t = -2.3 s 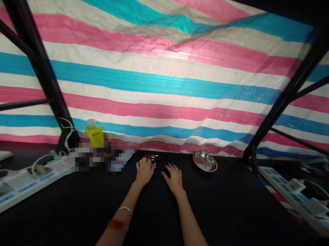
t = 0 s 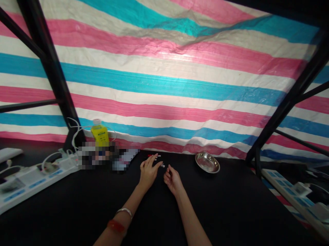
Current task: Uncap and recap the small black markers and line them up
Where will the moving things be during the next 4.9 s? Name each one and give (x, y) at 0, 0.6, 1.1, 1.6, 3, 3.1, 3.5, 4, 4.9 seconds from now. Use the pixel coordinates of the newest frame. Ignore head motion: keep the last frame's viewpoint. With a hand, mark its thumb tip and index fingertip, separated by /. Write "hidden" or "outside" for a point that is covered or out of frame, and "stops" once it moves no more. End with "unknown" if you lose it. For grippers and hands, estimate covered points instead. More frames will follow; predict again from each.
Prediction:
left hand: (156, 166)/(162, 163) (148, 164)/(151, 160) (151, 165)/(153, 161) (151, 165)/(153, 162) (162, 169)/(165, 166) (161, 169)/(165, 165) (163, 170)/(166, 163) (160, 167)/(159, 159) (157, 166)/(161, 162)
right hand: (168, 163)/(168, 171) (166, 164)/(165, 163) (157, 163)/(158, 159) unknown

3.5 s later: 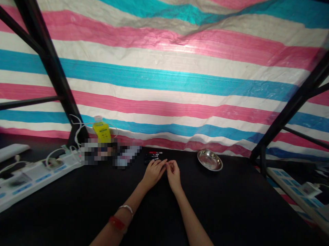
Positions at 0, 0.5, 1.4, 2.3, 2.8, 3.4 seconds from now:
left hand: (164, 167)/(167, 160) (162, 164)/(160, 156) (158, 163)/(162, 159) (156, 163)/(155, 154) (155, 161)/(153, 155) (163, 164)/(163, 170)

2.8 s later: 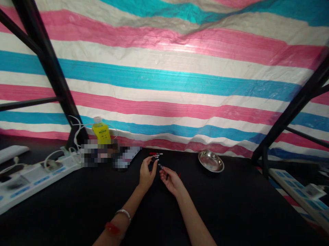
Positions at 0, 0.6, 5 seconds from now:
small black marker: (158, 164) (163, 170) hidden
left hand: (156, 163)/(153, 157) (164, 166)/(163, 172) (158, 162)/(160, 161)

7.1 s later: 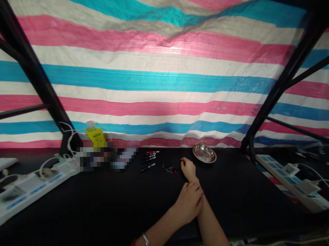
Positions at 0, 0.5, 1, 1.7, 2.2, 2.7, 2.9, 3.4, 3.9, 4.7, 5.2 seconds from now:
left hand: (203, 203)/(206, 201) (207, 199)/(206, 198) (208, 209)/(220, 210) (219, 213)/(219, 210) (169, 163)/(167, 155) (157, 158)/(159, 156) (157, 158)/(159, 157) (162, 156)/(165, 156) (159, 159)/(161, 158) (163, 168)/(166, 165) (162, 167)/(166, 167)
right hand: (183, 161)/(180, 160) (182, 161)/(181, 161) (181, 160)/(182, 161) (180, 160)/(181, 162) (182, 159)/(182, 162) (169, 160)/(169, 162) (130, 207)/(132, 203) (118, 218)/(122, 206) (157, 163)/(155, 159) (171, 162)/(170, 161) (167, 165)/(167, 163)

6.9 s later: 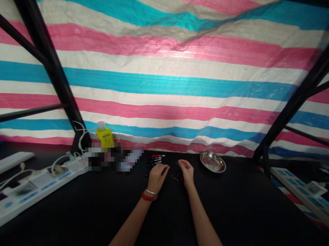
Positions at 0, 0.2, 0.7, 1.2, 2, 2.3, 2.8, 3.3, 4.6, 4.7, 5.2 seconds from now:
small black marker: (147, 175) (147, 175) (147, 175) (147, 175) (147, 175) (151, 173) (157, 170) (164, 168) (164, 168) (165, 168) (172, 165)
black marker cap: (177, 163) (176, 163) (171, 164) (172, 165) (167, 163) (169, 165) hidden hidden hidden hidden hidden
left hand: (168, 168)/(169, 168) (167, 167)/(169, 165) (167, 168)/(168, 167) (167, 169)/(169, 168) (166, 168)/(166, 162) (168, 169)/(167, 165) (159, 171)/(159, 169) (167, 168)/(168, 167) (165, 169)/(167, 164) (166, 169)/(167, 163) (166, 169)/(165, 169)
right hand: (179, 161)/(179, 161) (178, 161)/(178, 161) (174, 162)/(174, 162) (175, 162)/(174, 162) (167, 166)/(170, 162) (171, 164)/(174, 161) (178, 162)/(181, 160) (175, 163)/(178, 160) (168, 167)/(166, 164) (170, 166)/(169, 163) (180, 161)/(180, 161)

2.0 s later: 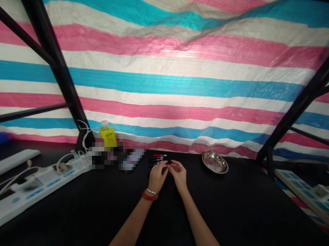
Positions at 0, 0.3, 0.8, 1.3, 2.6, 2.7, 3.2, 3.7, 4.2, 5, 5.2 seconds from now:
small black marker: (149, 175) (153, 173) (159, 169) (166, 168) (167, 168) (168, 167) (174, 165) (172, 166) (157, 174) stops
left hand: (168, 167)/(168, 162) (170, 169)/(168, 164) (161, 170)/(161, 168) (168, 168)/(170, 167) (167, 169)/(169, 163) (168, 169)/(168, 162) (167, 168)/(167, 169) (164, 168)/(165, 169) (147, 164)/(150, 163) (145, 163)/(150, 160) (155, 164)/(159, 162)
right hand: (169, 166)/(171, 162) (173, 164)/(175, 161) (179, 162)/(182, 160) (177, 163)/(180, 160) (170, 167)/(168, 164) (172, 166)/(171, 163) (181, 161)/(182, 161) (179, 161)/(181, 159) (163, 171)/(163, 168) (165, 173)/(162, 170) (164, 174)/(162, 172)

